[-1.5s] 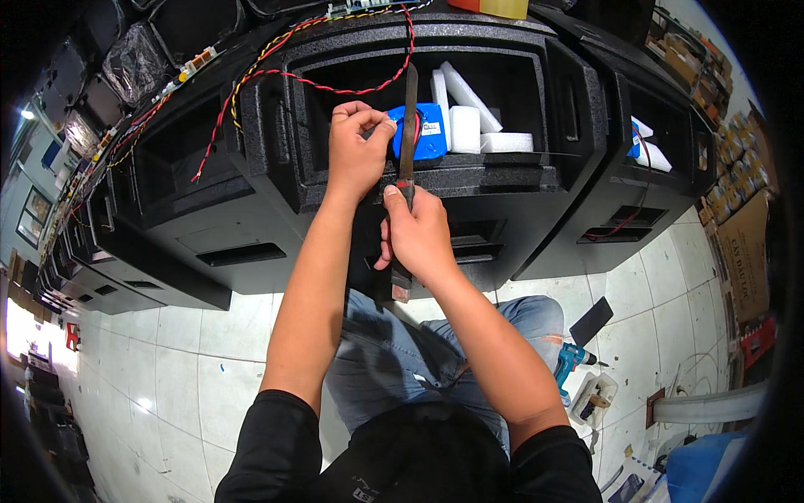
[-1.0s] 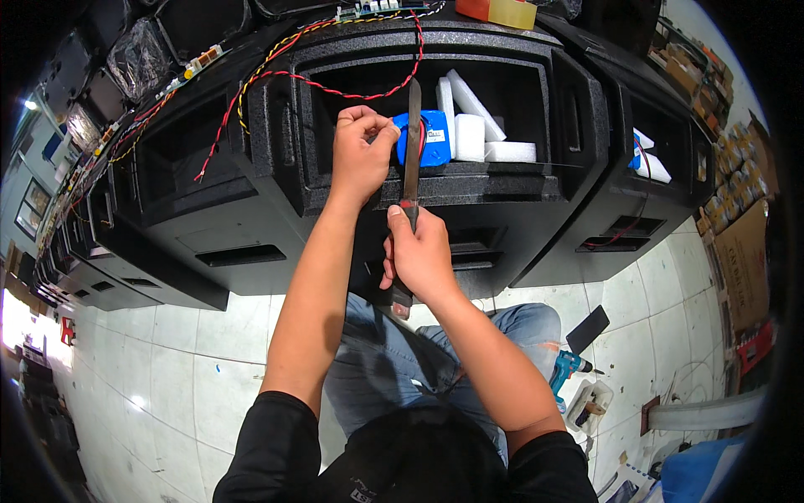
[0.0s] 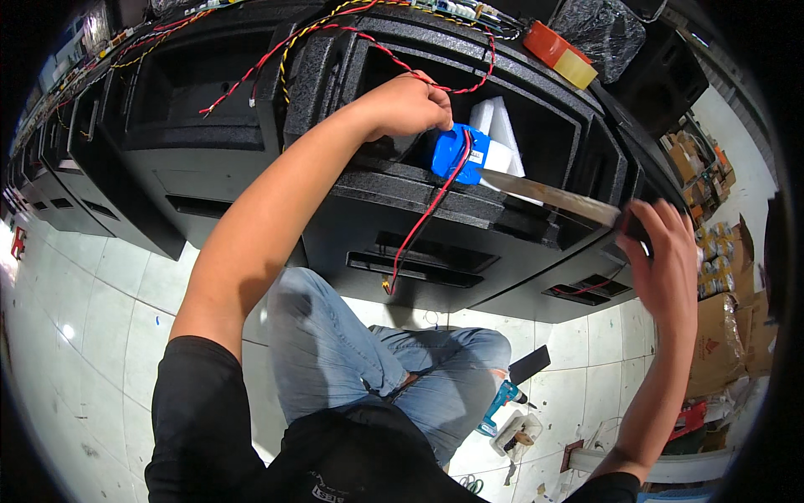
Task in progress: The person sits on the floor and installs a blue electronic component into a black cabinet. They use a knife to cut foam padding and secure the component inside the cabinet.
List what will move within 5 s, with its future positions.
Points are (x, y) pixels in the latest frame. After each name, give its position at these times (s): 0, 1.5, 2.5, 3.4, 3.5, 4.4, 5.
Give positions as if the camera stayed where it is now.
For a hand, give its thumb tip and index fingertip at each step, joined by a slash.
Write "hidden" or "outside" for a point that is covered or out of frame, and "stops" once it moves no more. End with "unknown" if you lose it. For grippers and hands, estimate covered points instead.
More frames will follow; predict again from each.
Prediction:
long knife with black handle: (584, 207) (474, 114) (516, 95) (610, 213) (609, 221) (535, 284) (459, 197)
blue battery pack with red and black lead: (460, 153) (436, 148) (444, 150) (453, 155) (452, 154) (449, 155) (457, 156)
left hand: (443, 126)/(439, 124) (422, 121)/(415, 112) (395, 108)/(383, 107) (455, 129)/(455, 122) (456, 127)/(454, 119) (445, 143)/(446, 121) (450, 138)/(447, 119)
right hand: (625, 240)/(632, 208) (503, 124)/(501, 107) (559, 118)/(567, 109) (622, 262)/(633, 244) (618, 269)/(629, 251) (538, 294)/(528, 279) (457, 214)/(442, 217)

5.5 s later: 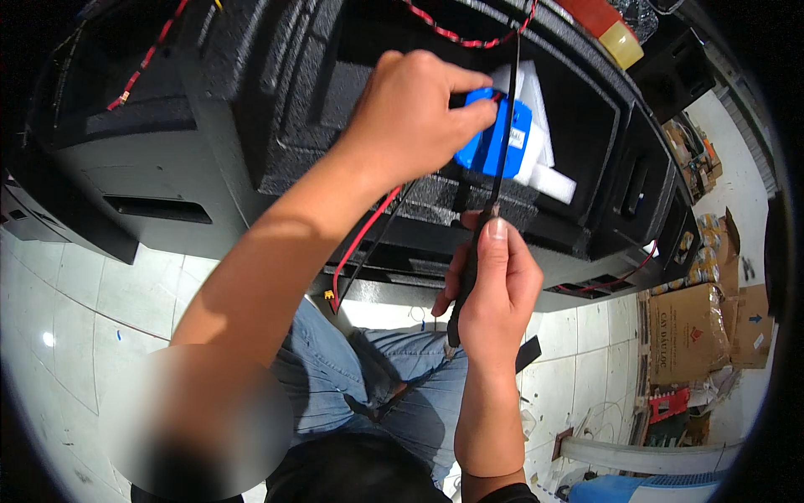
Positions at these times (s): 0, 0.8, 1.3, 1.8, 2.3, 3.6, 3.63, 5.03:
long knife with black handle: (496, 189) (491, 199) (497, 179) (501, 152) (492, 165) (494, 358) (487, 356) (487, 348)
blue battery pack with red and black lead: (495, 135) (496, 134) (497, 134) (500, 131) (494, 130) (470, 133) (471, 132) (475, 141)
left hand: (489, 109)/(476, 84) (501, 103)/(497, 86) (501, 101)/(491, 79) (499, 99)/(494, 78) (495, 99)/(486, 75) (493, 91)/(490, 81) (491, 90)/(490, 81) (493, 96)/(477, 89)
right hand: (496, 221)/(457, 223) (492, 227)/(451, 236) (489, 196)/(454, 222) (498, 164)/(461, 198) (481, 182)/(449, 211) (494, 397)/(467, 386) (486, 403)/(462, 392) (493, 390)/(480, 374)

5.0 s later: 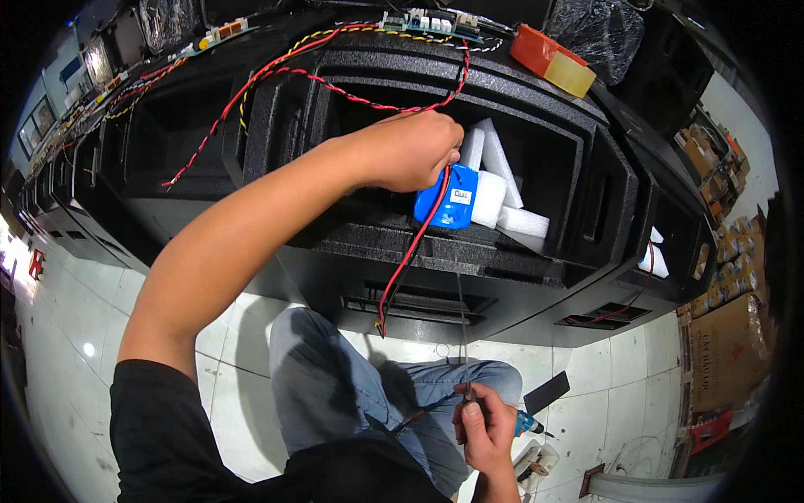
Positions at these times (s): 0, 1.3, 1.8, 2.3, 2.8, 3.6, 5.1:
long knife with black handle: (464, 367) (511, 216) (520, 177) (532, 176) (559, 193) (534, 181) (606, 413)
blue battery pack with red and black lead: (446, 196) (466, 200) (455, 186) (458, 187) (465, 192) (459, 191) (467, 203)
left hand: (450, 159)/(439, 154) (465, 153)/(465, 141) (468, 128)/(467, 116) (470, 131)/(467, 119) (466, 131)/(461, 122) (459, 129)/(452, 123) (447, 220)/(470, 206)
right hand: (465, 403)/(460, 391) (554, 262)/(549, 218) (577, 206)/(556, 169) (583, 210)/(568, 175) (582, 216)/(569, 182) (583, 224)/(577, 190) (596, 451)/(598, 432)

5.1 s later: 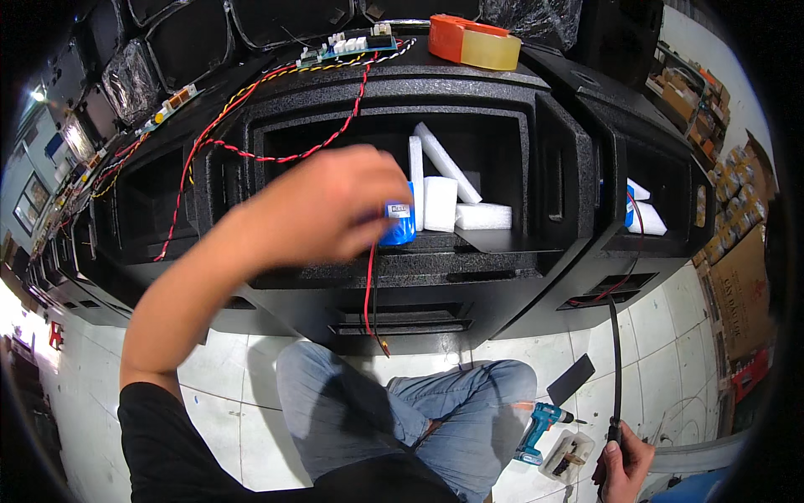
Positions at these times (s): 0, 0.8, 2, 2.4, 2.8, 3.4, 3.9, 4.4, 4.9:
long knife with black handle: (618, 396) (598, 392) (448, 280) (418, 266) (398, 258) (402, 265) (398, 254) (411, 264) (437, 294)
blue battery pack with red and black lead: (397, 216) (387, 209) stops
left hand: (382, 237)/(400, 218) (366, 176)/(369, 171) (365, 138)/(380, 136) (355, 204)/(342, 183) (353, 205)/(335, 190) (356, 204)/(338, 188) (357, 206)/(340, 189) (365, 200)/(355, 182) (383, 175)/(387, 170)
right hand: (612, 441)/(614, 418) (595, 447)/(590, 419) (451, 347)/(470, 312) (420, 326)/(439, 292) (393, 312)/(415, 289) (397, 319)/(417, 298) (392, 303)/(413, 283) (399, 318)/(429, 291) (417, 342)/(427, 320)

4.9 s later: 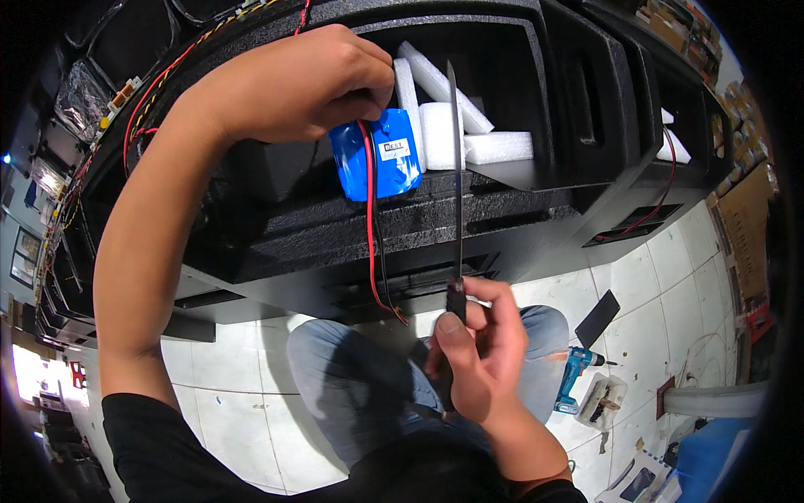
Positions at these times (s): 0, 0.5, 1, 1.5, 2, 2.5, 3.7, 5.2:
long knife with black handle: (459, 251) (388, 212) (353, 190) (321, 188) (320, 178) (313, 191) (336, 178) (613, 385)
blue battery pack with red and black lead: (376, 155) (373, 155) (376, 159) (371, 157) (373, 157) (374, 155) (378, 153) (385, 140)
left hand: (364, 110)/(367, 103) (362, 103)/(366, 93) (363, 107)/(361, 99) (358, 99)/(353, 93) (361, 95)/(357, 90) (359, 93)/(359, 88) (357, 87)/(357, 80) (351, 280)/(340, 277)
right hand: (442, 318)/(450, 285) (370, 260)/(360, 239) (298, 235)/(323, 223) (272, 223)/(296, 222) (261, 218)/(287, 213) (261, 218)/(284, 216) (279, 224)/(298, 230) (587, 406)/(597, 402)

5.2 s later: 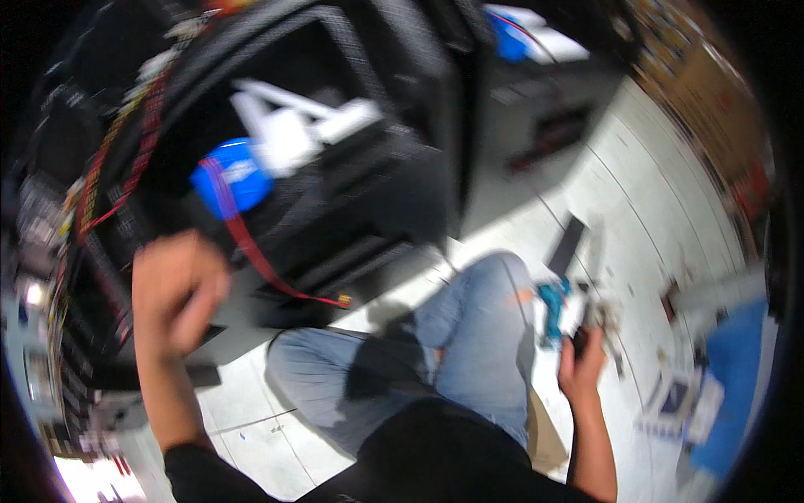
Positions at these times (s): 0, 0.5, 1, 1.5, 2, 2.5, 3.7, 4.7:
small scrap of blue plastic wrap: hidden hidden hidden (255, 204) (273, 193) hidden hidden hidden
left hand: (225, 284)/(219, 284) (406, 355)/(399, 359) (486, 362)/(502, 326) (373, 374)/(368, 354) (387, 364)/(385, 353) (385, 364)/(384, 346) (229, 174)/(219, 149) (209, 154)/(212, 157)
right hand: (566, 337)/(577, 330) (565, 338)/(577, 333) (564, 362)/(568, 364) (502, 267)/(509, 257) (226, 185)/(234, 181) (225, 195)/(231, 188) (518, 293)/(504, 310) (517, 292)/(506, 308)

